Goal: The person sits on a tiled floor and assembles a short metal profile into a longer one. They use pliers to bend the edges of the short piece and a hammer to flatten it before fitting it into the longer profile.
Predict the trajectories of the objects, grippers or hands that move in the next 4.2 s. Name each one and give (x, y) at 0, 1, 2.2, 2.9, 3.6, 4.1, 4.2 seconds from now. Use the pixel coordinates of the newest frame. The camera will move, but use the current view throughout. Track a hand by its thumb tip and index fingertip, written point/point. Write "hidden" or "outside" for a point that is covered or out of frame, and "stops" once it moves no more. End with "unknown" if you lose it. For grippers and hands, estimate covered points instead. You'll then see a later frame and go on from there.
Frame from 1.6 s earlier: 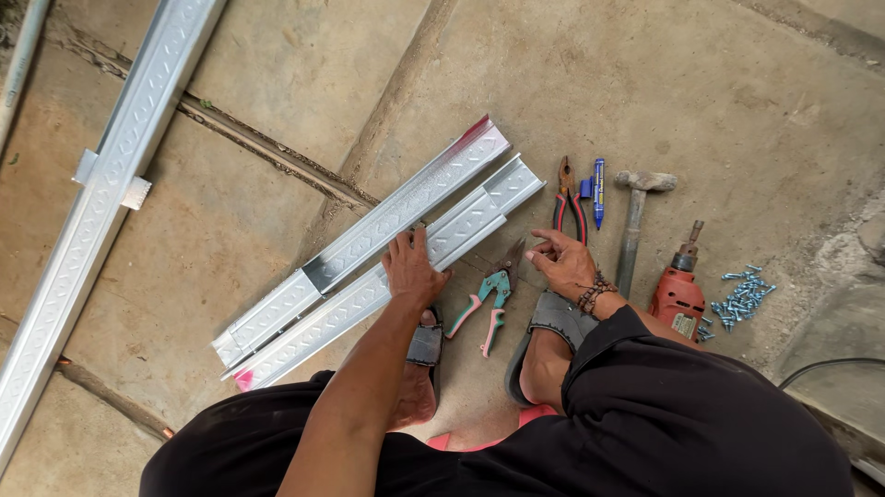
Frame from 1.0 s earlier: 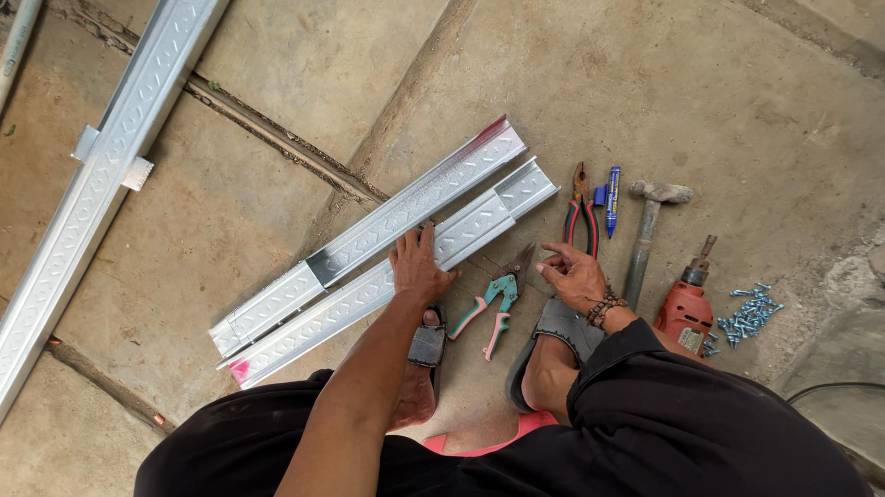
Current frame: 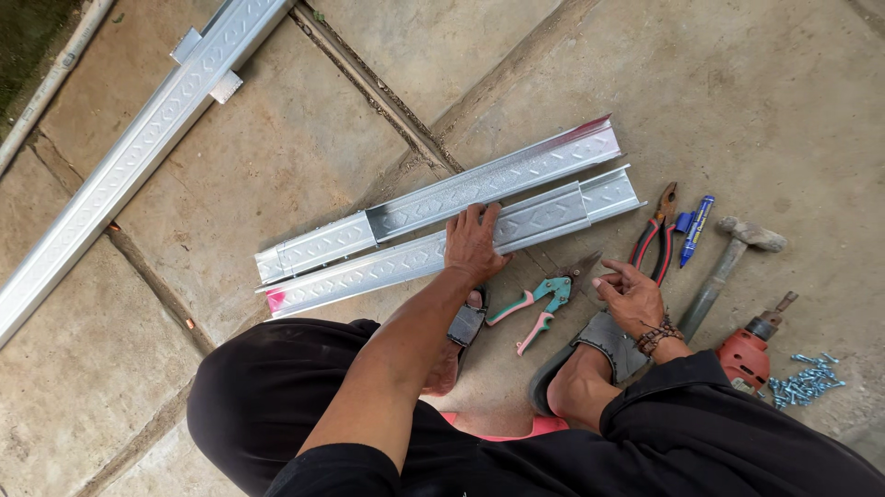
short silver metal profile: (519, 225) (578, 220) (589, 194) (580, 161) (545, 221) (562, 217) (568, 217)
left hand: (513, 258)/(499, 206) (575, 257)/(562, 201) (581, 240)/(565, 212) (576, 196)/(566, 190) (544, 263)/(527, 209) (570, 261)/(543, 204) (575, 260)/(548, 203)
right hand: (598, 281)/(607, 260) (664, 273)/(669, 253) (767, 253)/(774, 240) (718, 251)/(742, 233) (709, 256)/(736, 238) stops

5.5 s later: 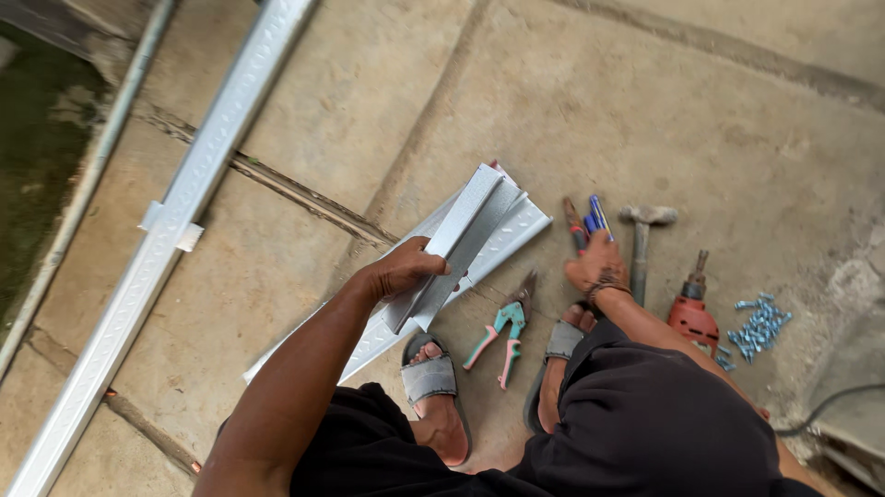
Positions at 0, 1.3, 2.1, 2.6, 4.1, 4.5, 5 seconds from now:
short silver metal profile: (452, 248) (370, 253) (402, 252) (413, 247) (420, 242) (418, 243) (423, 247)
red and black handled pliers: (578, 232) (489, 186) (505, 203) (509, 205) (536, 206) (526, 201) (525, 210)
left hand: (445, 270)/(456, 266) (372, 297)/(377, 267) (408, 292)/(399, 250) (416, 287)/(406, 251) (418, 279)/(409, 247) (422, 277)/(413, 260) (423, 282)/(411, 241)
right hand: (570, 257)/(600, 235) (485, 244)/(476, 234) (498, 239)/(499, 230) (496, 258)/(509, 203) (530, 232)/(521, 212) (512, 241)/(519, 234) (512, 252)/(520, 242)

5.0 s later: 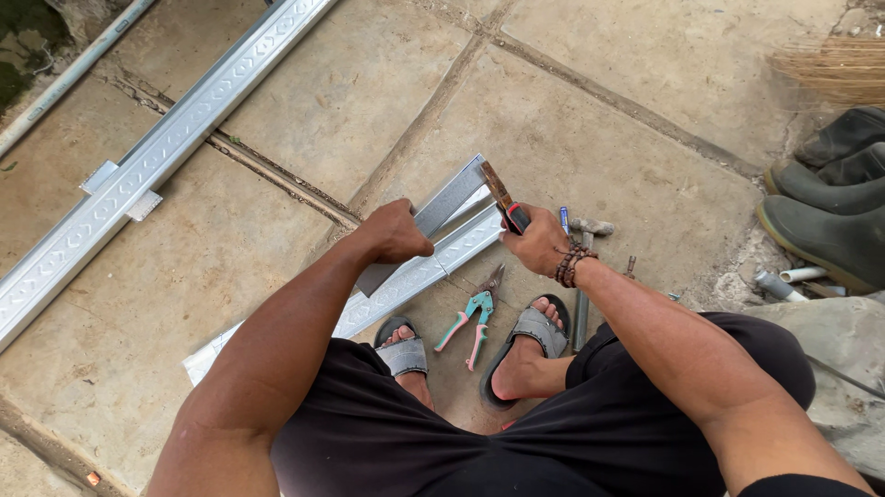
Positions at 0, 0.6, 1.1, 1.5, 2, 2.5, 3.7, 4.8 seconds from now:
red and black handled pliers: (506, 206) (490, 216) (495, 217) (494, 219) (486, 224) stops
left hand: (422, 252)/(407, 220) (413, 252)/(403, 232) (413, 257)/(403, 236) (411, 259)/(401, 242) (406, 253)/(399, 245) (409, 255)/(398, 242) (404, 249)/(388, 237) (407, 242)/(388, 221)
right hand: (499, 234)/(505, 227) (493, 246)/(496, 239) (494, 248)/(491, 238) (498, 249)/(493, 247) (491, 256)/(487, 252) (483, 258)/(490, 248) (493, 248)/(495, 244) (491, 250)/(493, 244)

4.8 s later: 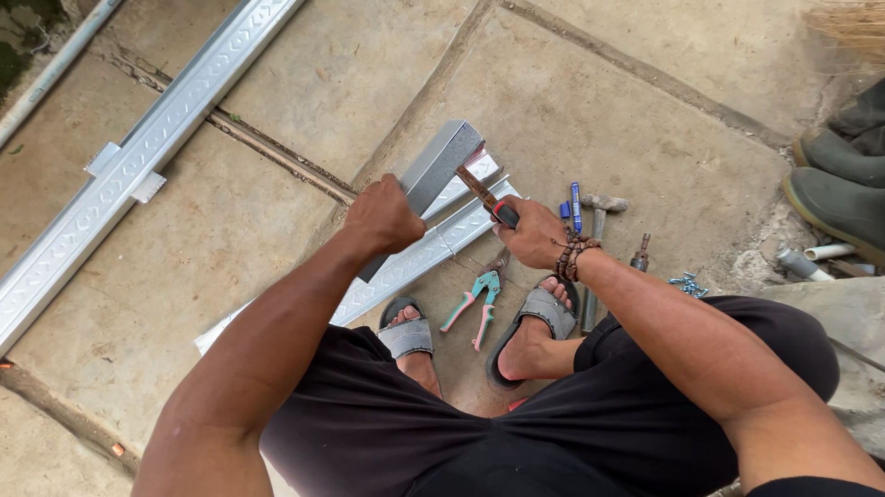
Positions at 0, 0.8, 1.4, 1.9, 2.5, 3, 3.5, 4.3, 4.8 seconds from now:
short silver metal profile: (418, 193) (419, 208) (420, 208) (427, 207) (420, 206) (421, 202) (428, 212) (421, 213) (420, 211)
red and black handled pliers: (492, 203) (481, 213) (482, 218) (485, 233) (480, 220) (480, 209) (486, 210) (478, 210) (480, 225)
left hand: (409, 222)/(389, 200) (420, 233)/(415, 238) (424, 231)/(415, 232) (439, 227)/(421, 235) (432, 224)/(412, 235) (434, 223)/(416, 232) (433, 234)/(430, 239) (429, 227)/(428, 231) (416, 235)/(401, 239)
right hand: (495, 230)/(498, 223) (475, 237)/(477, 227) (484, 214)/(470, 225) (492, 216)/(470, 237) (486, 211)/(475, 227) (475, 252)/(485, 232) (479, 247)/(489, 237) (476, 238)/(480, 233) (480, 253)/(484, 242)

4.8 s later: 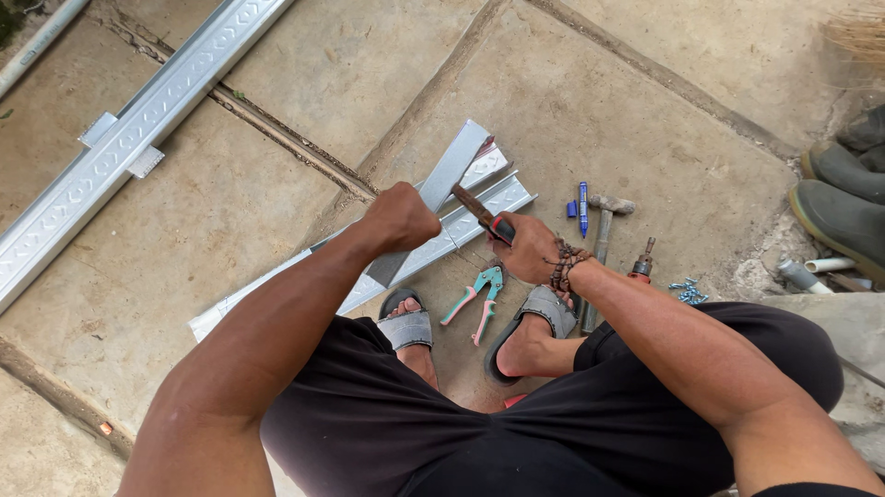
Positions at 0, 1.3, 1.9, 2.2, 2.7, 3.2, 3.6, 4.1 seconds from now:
red and black handled pliers: (488, 220) (494, 206) (499, 199) (501, 199) (497, 198) (513, 188) (511, 194) (498, 199)
right hand: (487, 247)/(491, 237) (487, 235)/(500, 225) (494, 224)/(505, 223) (493, 224)/(502, 218) (496, 223)/(506, 220) (506, 212)/(510, 210) (498, 226)/(523, 228) (497, 225)/(512, 226)

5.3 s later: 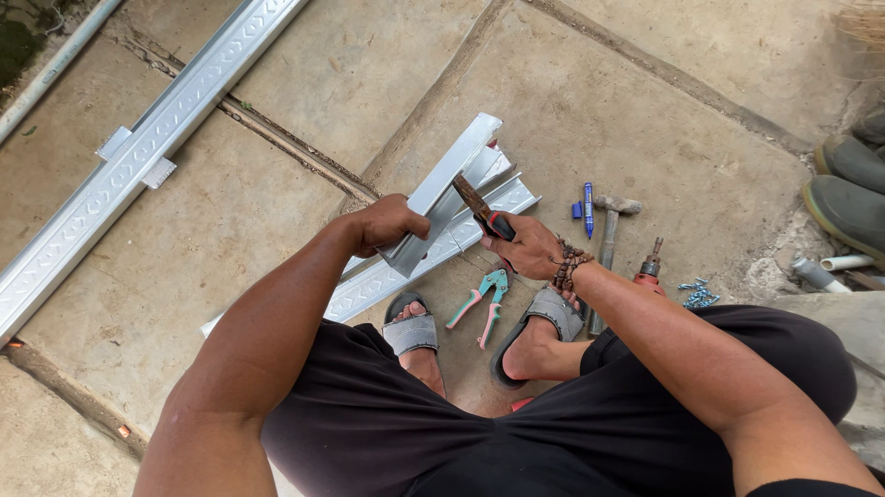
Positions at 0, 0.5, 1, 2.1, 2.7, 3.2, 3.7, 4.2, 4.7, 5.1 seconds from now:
short silver metal profile: (441, 195) (445, 201) (441, 185) (438, 191) (445, 188) (446, 198) (441, 184) (429, 205) (422, 197) (423, 187)
red and black handled pliers: (487, 215) (494, 219) (485, 213) (477, 236) (477, 226) (478, 235) (473, 226) (457, 260) (462, 266) (457, 259)
left hand: (423, 236)/(425, 234) (429, 246)/(421, 247) (426, 235)/(418, 228) (418, 244)/(405, 237) (429, 178)/(435, 215) (443, 186)/(434, 225) (434, 173)/(449, 202) (449, 203)/(451, 212) (437, 206)/(410, 198) (437, 193)/(440, 200)
right hand: (482, 240)/(487, 230) (489, 242)/(500, 238) (483, 239)/(490, 231) (481, 259)/(486, 254) (473, 253)/(475, 240) (474, 261)/(480, 255) (481, 251)/(482, 240) (461, 283)/(452, 259) (470, 285)/(468, 264) (464, 278)/(453, 252)

